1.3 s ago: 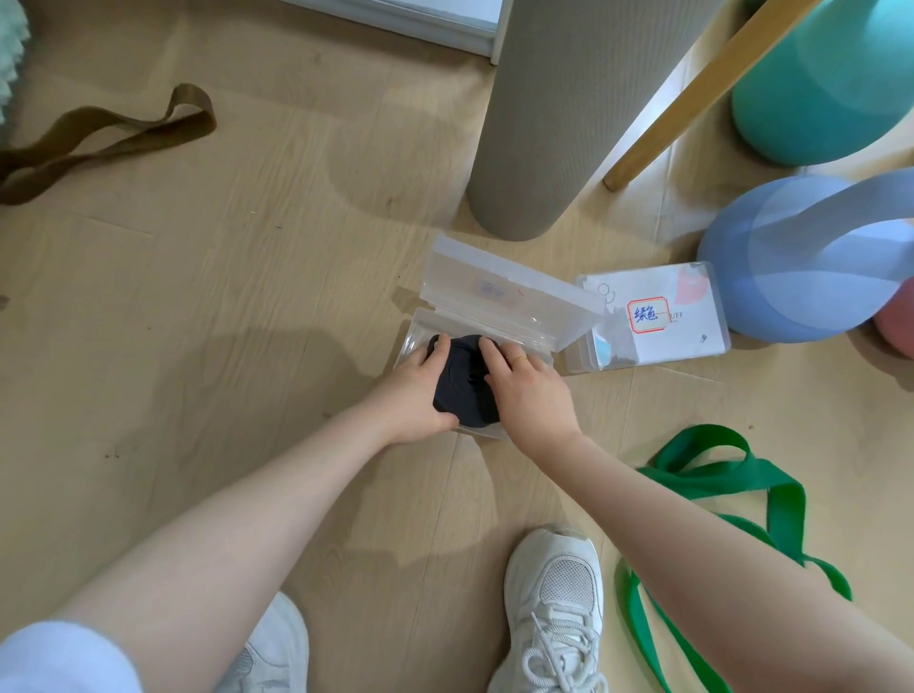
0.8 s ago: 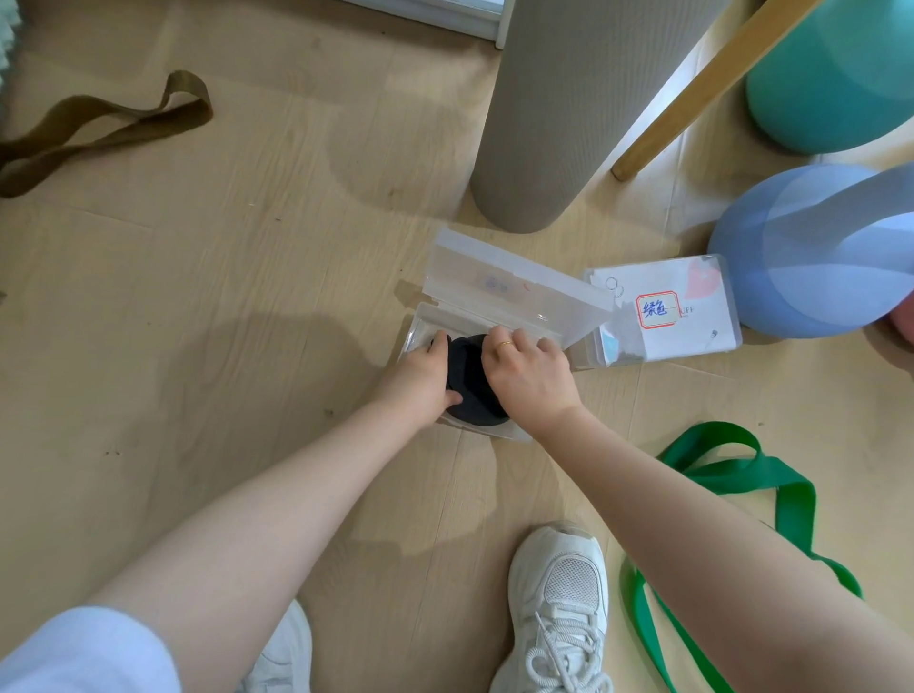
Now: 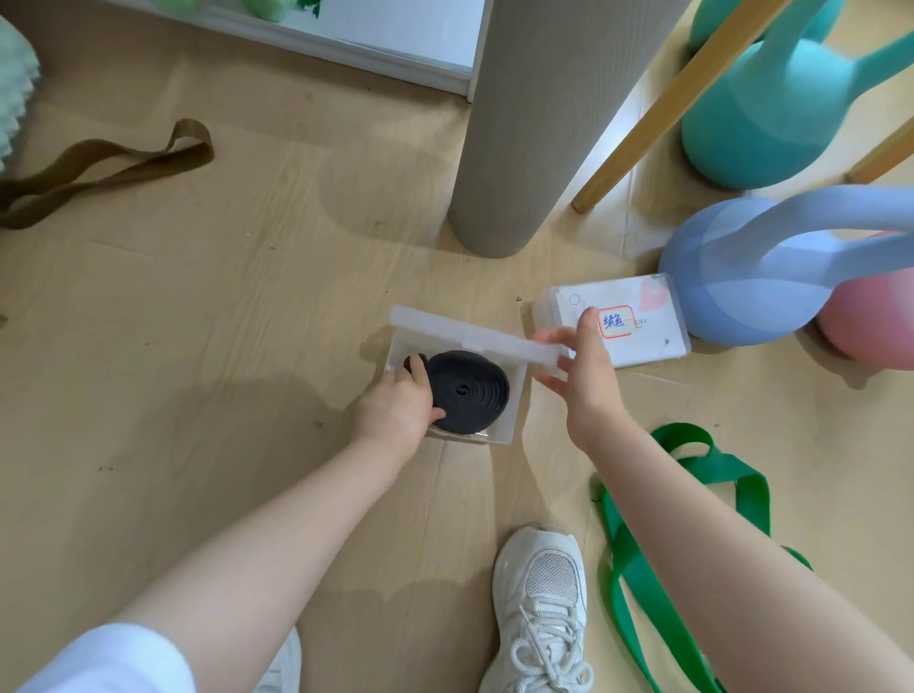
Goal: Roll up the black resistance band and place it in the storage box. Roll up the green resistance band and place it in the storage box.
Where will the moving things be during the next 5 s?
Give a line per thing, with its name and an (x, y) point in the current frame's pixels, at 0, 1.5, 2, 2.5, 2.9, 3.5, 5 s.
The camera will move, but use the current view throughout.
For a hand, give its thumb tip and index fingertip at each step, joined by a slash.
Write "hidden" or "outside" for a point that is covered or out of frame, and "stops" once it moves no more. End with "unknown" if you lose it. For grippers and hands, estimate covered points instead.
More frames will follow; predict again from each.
black resistance band: (466, 390) (442, 316) stops
clear plastic storage box with hinged lid: (460, 372) (432, 287) (425, 283) stops
green resistance band: (671, 550) (671, 550) (671, 550) (671, 550) (677, 535) (632, 562) (571, 623)
left hand: (440, 401)/(408, 350) (396, 336)/(401, 316) (509, 426)/(522, 411) (656, 520)/(663, 499) (637, 564)/(624, 508) (613, 645)/(619, 614) outside
right hand: (578, 306)/(533, 334) (495, 284)/(516, 286) (647, 507)/(637, 507) (700, 568)/(696, 548) (674, 587)/(660, 539) (783, 640)/(778, 612) outside/(669, 668)

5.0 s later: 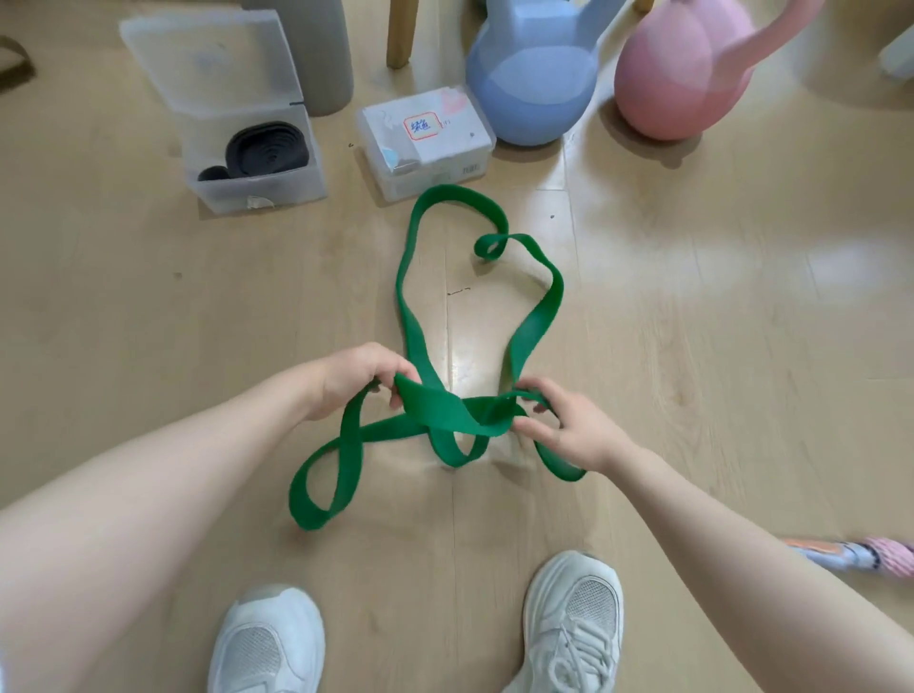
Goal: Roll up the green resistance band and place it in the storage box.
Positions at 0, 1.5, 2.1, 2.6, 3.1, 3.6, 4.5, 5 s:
green resistance band: (450, 400) (447, 334) (412, 356) (447, 308) (436, 347) (442, 342) (469, 351) (477, 359)
left hand: (392, 388)/(410, 410) (297, 335)/(307, 320) (427, 439)/(434, 398) (361, 369)/(392, 385) (343, 390)/(327, 421) (368, 446)/(355, 451) (370, 411)/(385, 375) (331, 481)/(369, 386)
right hand: (513, 416)/(514, 382) (635, 265)/(637, 252) (443, 392)/(451, 361) (615, 320)/(609, 302) (420, 404)/(416, 385) (421, 382)/(418, 386) (444, 396)/(433, 340) (422, 408)/(415, 384)

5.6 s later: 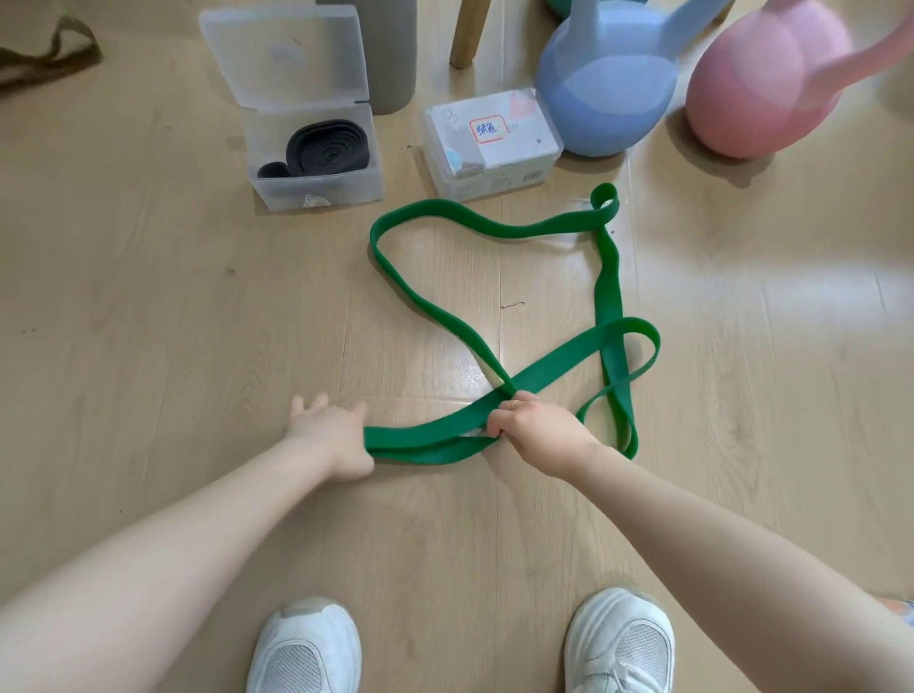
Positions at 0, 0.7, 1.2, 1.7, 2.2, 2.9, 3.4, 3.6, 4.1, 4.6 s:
green resistance band: (521, 374) (531, 351) (547, 309) hidden hidden hidden hidden hidden hidden hidden
left hand: (364, 456)/(357, 413) (519, 224)/(533, 178) (580, 186)/(584, 179) unknown
right hand: (509, 420)/(492, 423) (602, 276)/(610, 263) (643, 302)/(628, 284) unknown

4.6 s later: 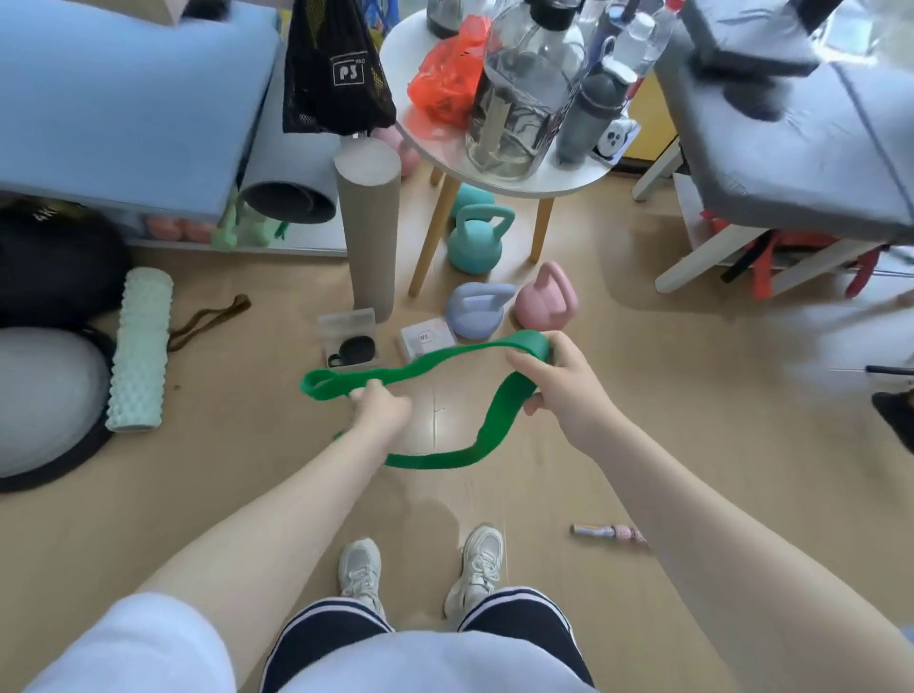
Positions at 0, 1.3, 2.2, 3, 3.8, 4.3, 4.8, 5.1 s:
green resistance band: (464, 386) (469, 366) (387, 364) (416, 421) (429, 429) (433, 431) stops
left hand: (398, 401)/(385, 388) (470, 371)/(473, 339) (416, 374)/(415, 358) (430, 432)/(423, 426) (442, 446)/(441, 437) (444, 448)/(443, 435) (445, 452)/(445, 443) (444, 454)/(443, 449)
right hand: (508, 351)/(519, 349) (469, 321)/(463, 319) (437, 356)/(427, 353) (442, 445)/(436, 444) (449, 450)/(446, 443) stops

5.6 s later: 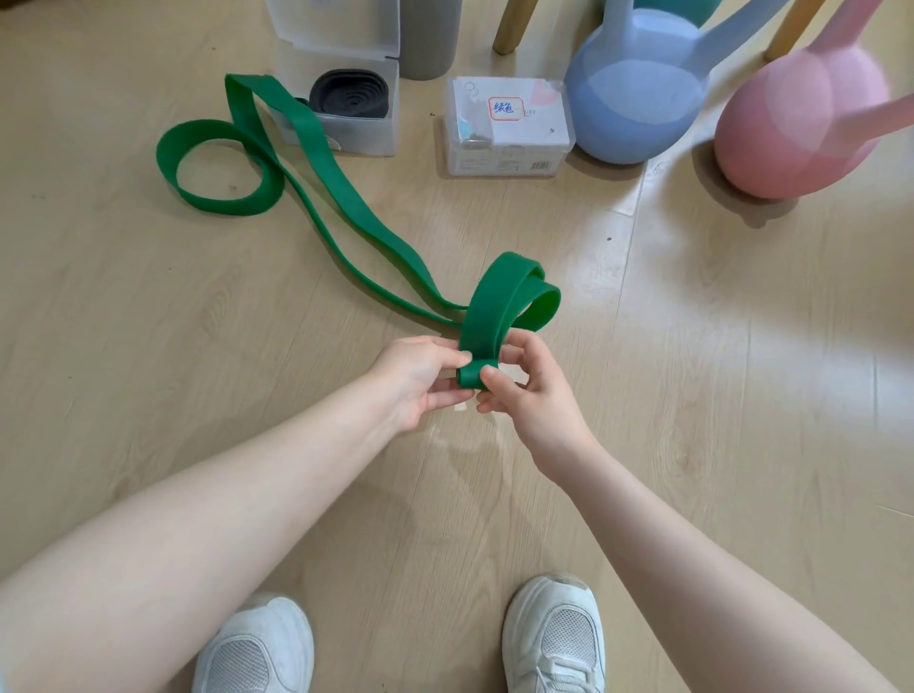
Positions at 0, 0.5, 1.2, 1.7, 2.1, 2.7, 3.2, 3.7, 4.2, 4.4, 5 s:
green resistance band: (457, 303) (457, 313) (417, 305) (427, 317) (437, 324) (429, 320) (443, 314) (439, 310) (401, 293) (406, 309) (418, 357)
left hand: (468, 361)/(472, 352) (497, 364)/(489, 304) (425, 355)/(418, 334) (442, 383)/(441, 328) (441, 369)/(446, 315) (445, 378)/(433, 320) (448, 346)/(446, 300) (444, 319)/(451, 305) (396, 309)/(409, 300) (406, 321)/(415, 318) (418, 356)/(437, 359)
right hand: (485, 368)/(481, 335) (491, 343)/(476, 330) (425, 394)/(429, 337) (427, 366)/(442, 337) (446, 357)/(441, 336) (447, 375)/(437, 340) (459, 339)/(453, 305) (457, 317)/(443, 302) (423, 368)/(437, 338) (439, 378)/(446, 367) (440, 399)/(423, 303)

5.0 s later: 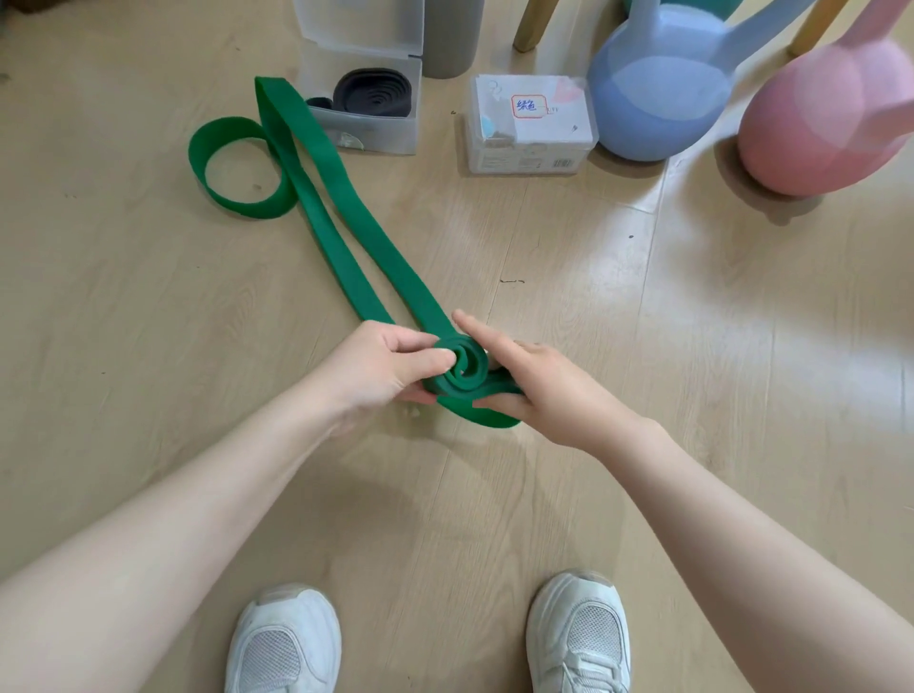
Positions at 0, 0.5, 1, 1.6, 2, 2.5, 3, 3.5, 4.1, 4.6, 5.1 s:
green resistance band: (450, 354) (478, 350) (451, 343) (462, 359) (440, 392) (464, 355) (440, 340) (466, 313) (532, 190) (470, 302) (475, 250)
left hand: (450, 353)/(469, 356) (487, 342)/(489, 345) (465, 348)/(465, 336) (466, 361)/(478, 358) (444, 408)/(447, 409) (474, 373)/(476, 372) (449, 356)/(455, 344) (475, 329)/(481, 312) (538, 193)/(557, 175) (460, 309)/(474, 301) (465, 242)/(473, 252)
right hand: (471, 395)/(456, 300) (470, 370)/(483, 318) (433, 387)/(495, 314) (505, 390)/(505, 382) (455, 436)/(427, 358) (453, 377)/(480, 355) (437, 411)/(489, 348) (533, 376)/(508, 355) (616, 233)/(627, 202) (498, 345)/(460, 231) (469, 288)/(513, 218)

